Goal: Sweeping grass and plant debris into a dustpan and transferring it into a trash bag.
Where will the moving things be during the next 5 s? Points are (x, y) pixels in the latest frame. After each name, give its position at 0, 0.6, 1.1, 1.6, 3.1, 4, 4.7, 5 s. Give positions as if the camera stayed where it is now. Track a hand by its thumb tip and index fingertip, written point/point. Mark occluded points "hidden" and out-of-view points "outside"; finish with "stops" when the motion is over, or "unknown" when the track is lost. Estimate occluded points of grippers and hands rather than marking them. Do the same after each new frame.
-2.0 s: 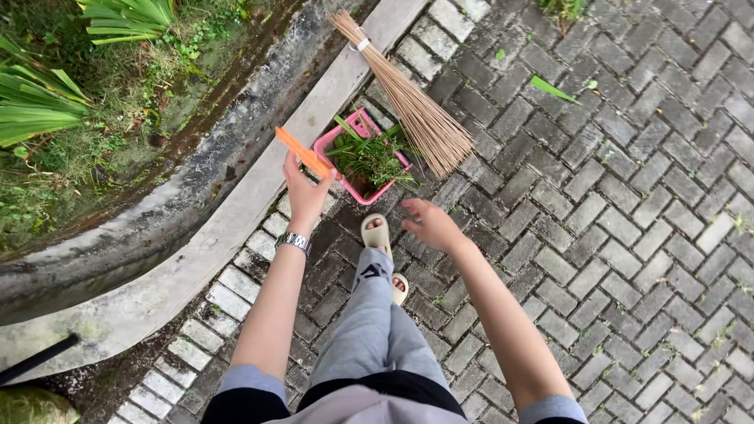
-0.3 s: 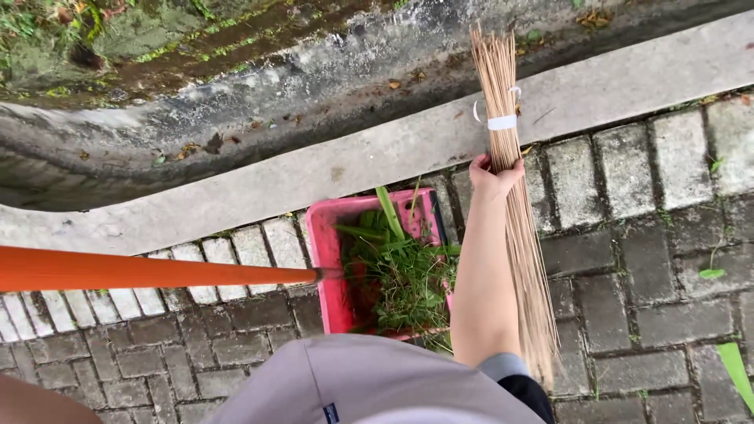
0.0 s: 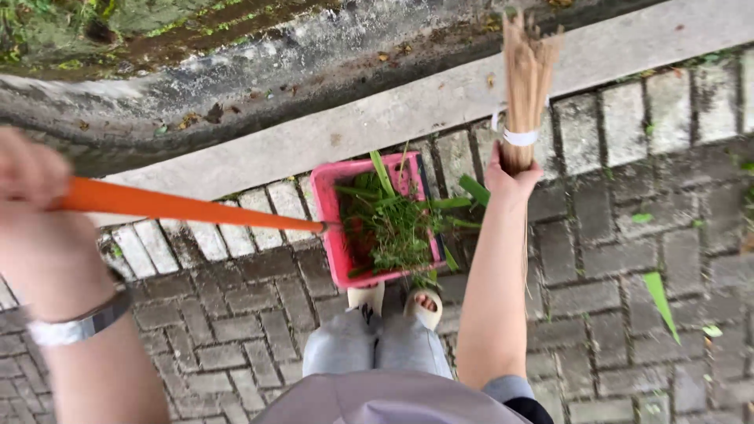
pink dustpan with long orange handle: (351, 224) (311, 338) (248, 360) (222, 394) (219, 348) (150, 402) outside outside
brown stick broom: (518, 153) outside (444, 366) outside (520, 376) (418, 379) (344, 347) (348, 316)
bunch of grass clippings and long leaves: (396, 226) (378, 319) (321, 318) (276, 395) (276, 314) (257, 315) (209, 376) (209, 376)
left hand: outside/(19, 161) (137, 390)/(131, 406) outside outside outside outside outside outside
right hand: (536, 155)/(524, 141) outside/(633, 395) (446, 401)/(467, 352) outside/(584, 416) outside/(556, 362) outside/(462, 354) (412, 404)/(392, 329) (406, 354)/(388, 294)

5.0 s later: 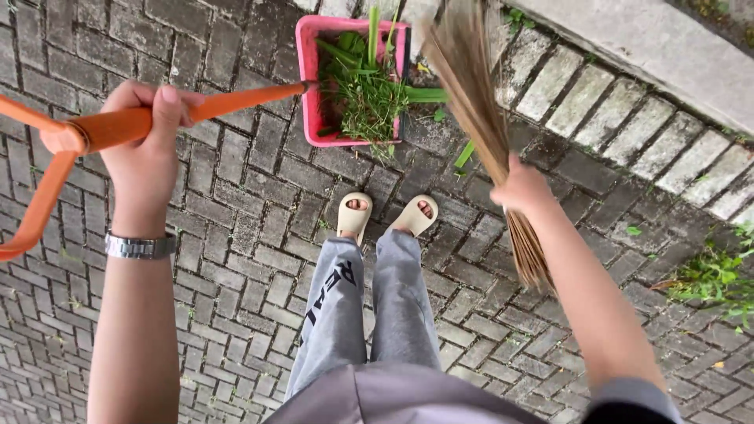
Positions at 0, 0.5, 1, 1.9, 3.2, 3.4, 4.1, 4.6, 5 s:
pink dustpan with long orange handle: (325, 85) (322, 89) (310, 95) (274, 96) (253, 85) (243, 78) (233, 77) (205, 87) (172, 94)
brown stick broom: (491, 141) (479, 192) (539, 234) (453, 281) (453, 228) (459, 163) (375, 184) (427, 257) (280, 225)
bunch of grass clippings and long leaves: (368, 94) (368, 94) (368, 94) (318, 115) (266, 95) (266, 95) (266, 95) (217, 113) (185, 120)
left hand: (171, 89)/(171, 113) (185, 86)/(177, 104) (148, 93)/(148, 101) (179, 71)/(177, 84) (90, 67)/(93, 80) (90, 64)/(93, 79) (97, 32)/(99, 45) (18, 63)/(23, 74) (36, 45)/(38, 56)
right hand: (503, 200)/(518, 150) (476, 247)/(501, 208) (499, 286)/(530, 259) (410, 307)/(434, 295) (421, 274)/(458, 247) (420, 209)/(447, 189) (357, 235)/(380, 206) (385, 294)/(415, 277) (257, 267)/(289, 242)

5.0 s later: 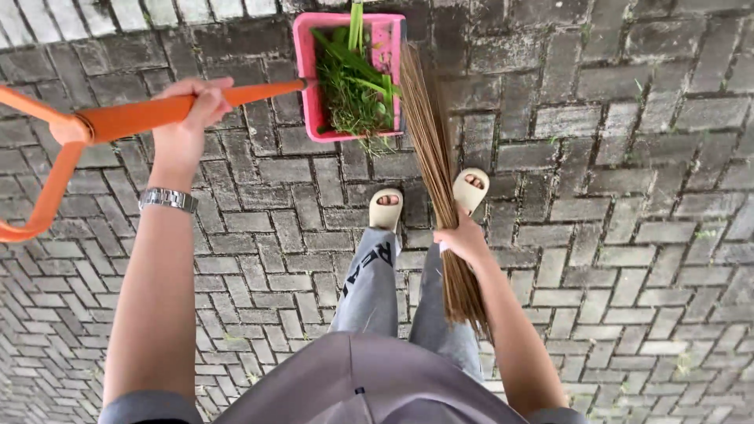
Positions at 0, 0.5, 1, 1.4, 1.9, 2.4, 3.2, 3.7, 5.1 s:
pink dustpan with long orange handle: (323, 81) (327, 89) (340, 94) (344, 95) (361, 101) (378, 111) outside outside outside
brown stick broom: (439, 188) (526, 233) (451, 222) (528, 218) (520, 254) (471, 231) (717, 308) (691, 226) outside
bunch of grass clippings and long leaves: (355, 88) (358, 101) (374, 109) (377, 109) (398, 118) (421, 130) outside outside outside
left hand: (210, 90)/(214, 99) (199, 103)/(204, 112) (212, 81)/(216, 91) (219, 79)/(220, 87) (217, 74)/(214, 83) (222, 81)/(220, 87) outside outside outside
right hand: (440, 238)/(454, 203) (489, 252)/(497, 246) (439, 289)/(467, 252) (491, 242)/(515, 235) (487, 303)/(521, 275) (455, 278)/(461, 256) (680, 305)/(667, 307) (679, 273)/(681, 245) outside

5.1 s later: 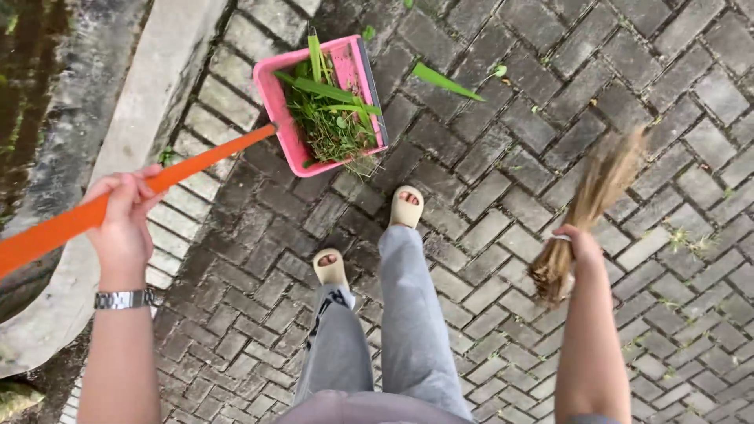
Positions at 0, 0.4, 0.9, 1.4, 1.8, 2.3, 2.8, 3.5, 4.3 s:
pink dustpan with long orange handle: (295, 119) (345, 74) (341, 77) (300, 88) (289, 97) (317, 100) (331, 96) (316, 87) outside
brown stick broom: (586, 212) (471, 195) (462, 184) (500, 194) (386, 212) (533, 258) (454, 239) (439, 197) outside
bunch of grass clippings and long leaves: (330, 115) (379, 75) (372, 76) (332, 90) (319, 100) (348, 107) (360, 100) (348, 95) outside
long green leaf blade: (445, 81) (457, 82) (424, 77) (394, 95) (353, 100) (381, 114) (391, 108) (361, 70) outside
left hand: (128, 178)/(134, 192) (215, 72)/(217, 88) (214, 72)/(218, 89) (175, 89)/(177, 107) (175, 96)/(176, 112) (146, 101)/(145, 118) (180, 77)/(180, 92) (165, 78)/(170, 95) (118, 52)/(126, 64)
right hand: (552, 227)/(552, 227) (477, 245)/(485, 212) (449, 229)/(468, 211) (471, 238)/(495, 216) (378, 257)/(404, 227) (487, 289)/(504, 274) (437, 297)/(462, 264) (432, 256)/(450, 219) outside

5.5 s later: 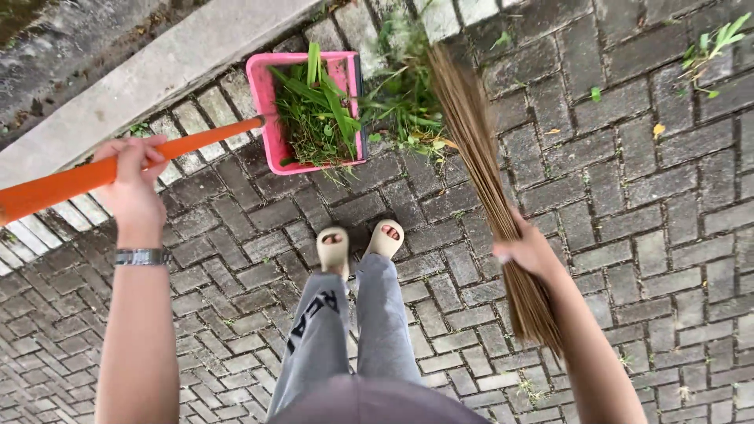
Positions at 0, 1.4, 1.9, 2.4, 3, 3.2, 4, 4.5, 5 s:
pink dustpan with long orange handle: (280, 118) (295, 97) (286, 98) (286, 97) (268, 105) (264, 108) (214, 154) (212, 167) (230, 180)
brown stick broom: (492, 198) (718, 37) (628, 63) (506, 22) (540, 56) (458, 129) (397, 165) (362, 231) (501, 220)
bunch of grass clippings and long leaves: (316, 117) (327, 110) (323, 113) (323, 113) (323, 113) (323, 113) (302, 129) (300, 122) (302, 149)
clump of leafy green weeds: (410, 100) (424, 54) (411, 68) (408, 79) (408, 79) (389, 91) (342, 107) (323, 163) (338, 147)
left hand: (134, 141)/(137, 153) (149, 173)/(150, 178) (153, 164)/(157, 172) (154, 169)/(160, 180) (159, 165)/(166, 177) (157, 167)/(164, 180) (159, 172)/(171, 184) (162, 170)/(172, 185) (145, 224)/(150, 238)
right hand: (497, 250)/(510, 204) (721, 122)/(744, 57) (671, 117)/(663, 54) (506, 92)/(524, 39) (542, 142)/(557, 86) (474, 188)/(485, 143) (396, 221)/(414, 183) (392, 302)/(393, 246) (491, 285)/(524, 240)

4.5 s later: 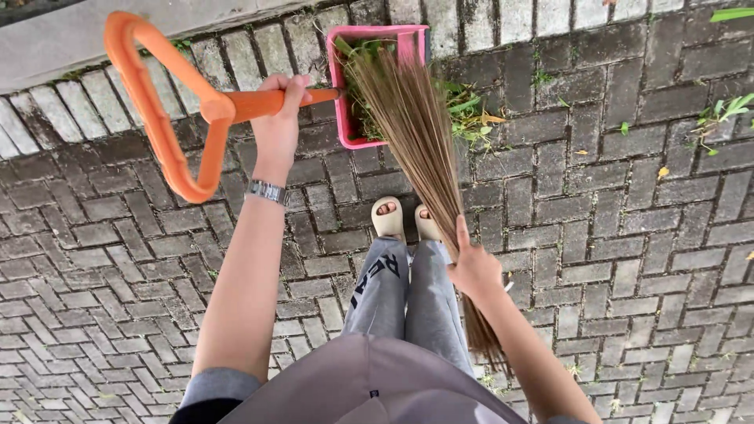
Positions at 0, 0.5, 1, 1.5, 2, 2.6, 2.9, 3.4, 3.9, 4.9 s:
pink dustpan with long orange handle: (350, 91) (360, 109) (364, 113) (355, 126) (355, 128) (378, 110) (384, 105) (386, 104) (354, 108) (308, 131)
brown stick broom: (438, 194) (565, 210) (427, 202) (477, 224) (533, 233) (590, 138) (536, 190) (595, 106) (584, 119) (538, 148)
bunch of grass clippings and long leaves: (365, 82) (387, 105) (371, 106) (366, 102) (382, 115) (399, 107) (409, 99) (409, 99) (382, 98) (338, 120)
clump of leafy green weeds: (464, 113) (464, 103) (408, 85) (414, 86) (419, 86) (427, 82) stops
left hand: (302, 80)/(303, 98) (266, 130)/(266, 147) (302, 122)/(305, 138) (302, 127)/(306, 144) (308, 129)/(309, 145) (295, 131)/(297, 142) (292, 127)/(295, 139) (288, 131)/(291, 144) (243, 171)/(249, 184) (225, 150)/(229, 163)
right hand: (456, 265)/(467, 214) (546, 265)/(580, 232) (425, 250)/(438, 216) (507, 301)/(515, 249) (552, 322)/(560, 271) (558, 176)/(580, 160) (543, 235)/(554, 196) (571, 154)/(595, 126) (579, 175)/(604, 128) (520, 197)/(536, 168)

